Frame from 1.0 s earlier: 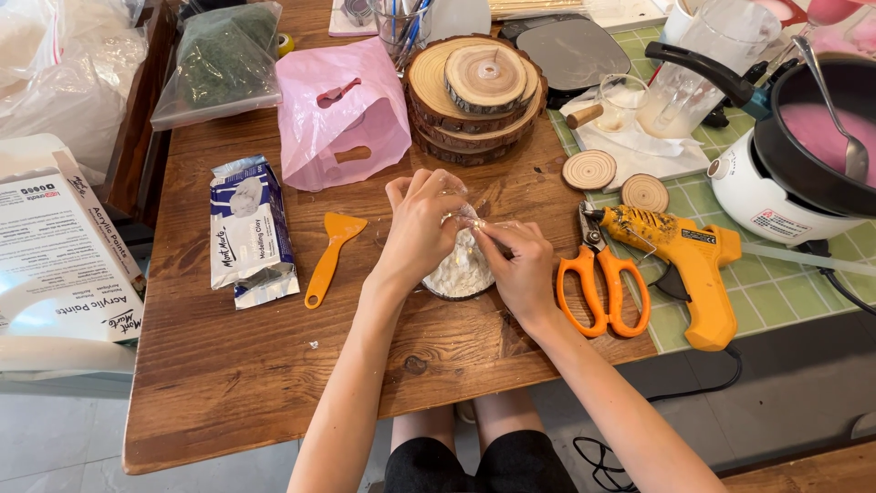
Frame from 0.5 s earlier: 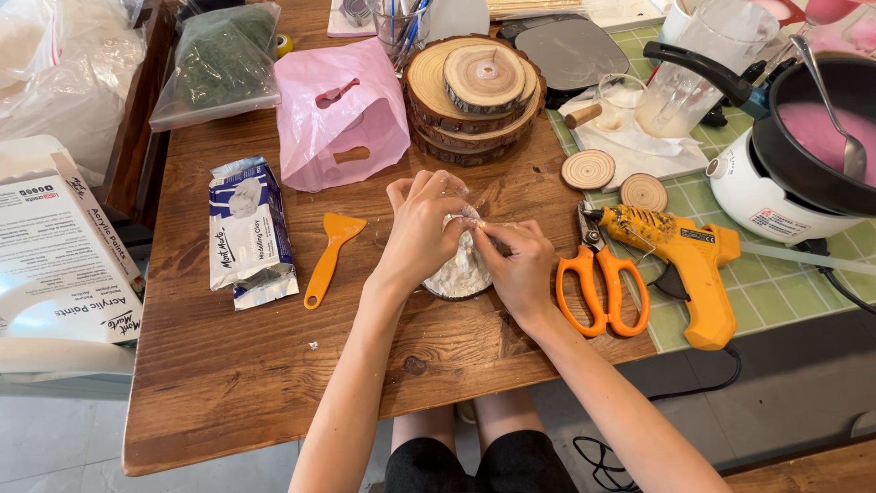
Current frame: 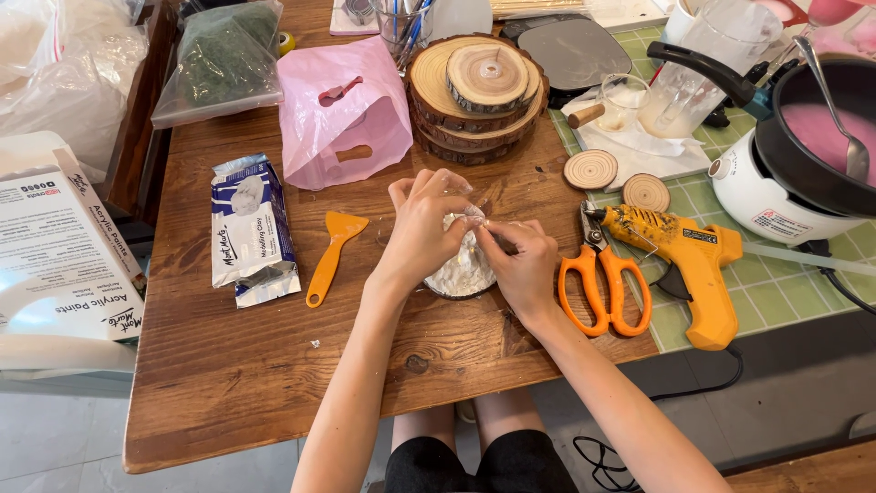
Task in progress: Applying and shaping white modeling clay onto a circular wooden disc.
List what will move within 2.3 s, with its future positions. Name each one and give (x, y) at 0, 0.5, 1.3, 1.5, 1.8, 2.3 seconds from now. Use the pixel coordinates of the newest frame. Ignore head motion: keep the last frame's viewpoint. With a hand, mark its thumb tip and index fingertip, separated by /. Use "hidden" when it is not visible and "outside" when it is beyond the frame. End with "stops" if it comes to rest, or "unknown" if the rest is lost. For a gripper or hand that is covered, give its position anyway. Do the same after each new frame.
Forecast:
small piece of white modeling clay: (478, 222) (475, 212) (479, 220) (479, 221) (481, 222) (473, 242)
left hand: (467, 223)/(471, 214) (463, 217)/(466, 209) (459, 223)/(470, 215) (460, 225)/(469, 216) (459, 224)/(470, 215) (458, 242)/(455, 240)
right hand: (481, 232)/(487, 223) (486, 236)/(488, 217) (486, 231)/(482, 221) (485, 229)/(481, 219) (486, 230)/(481, 219) (483, 262)/(483, 246)

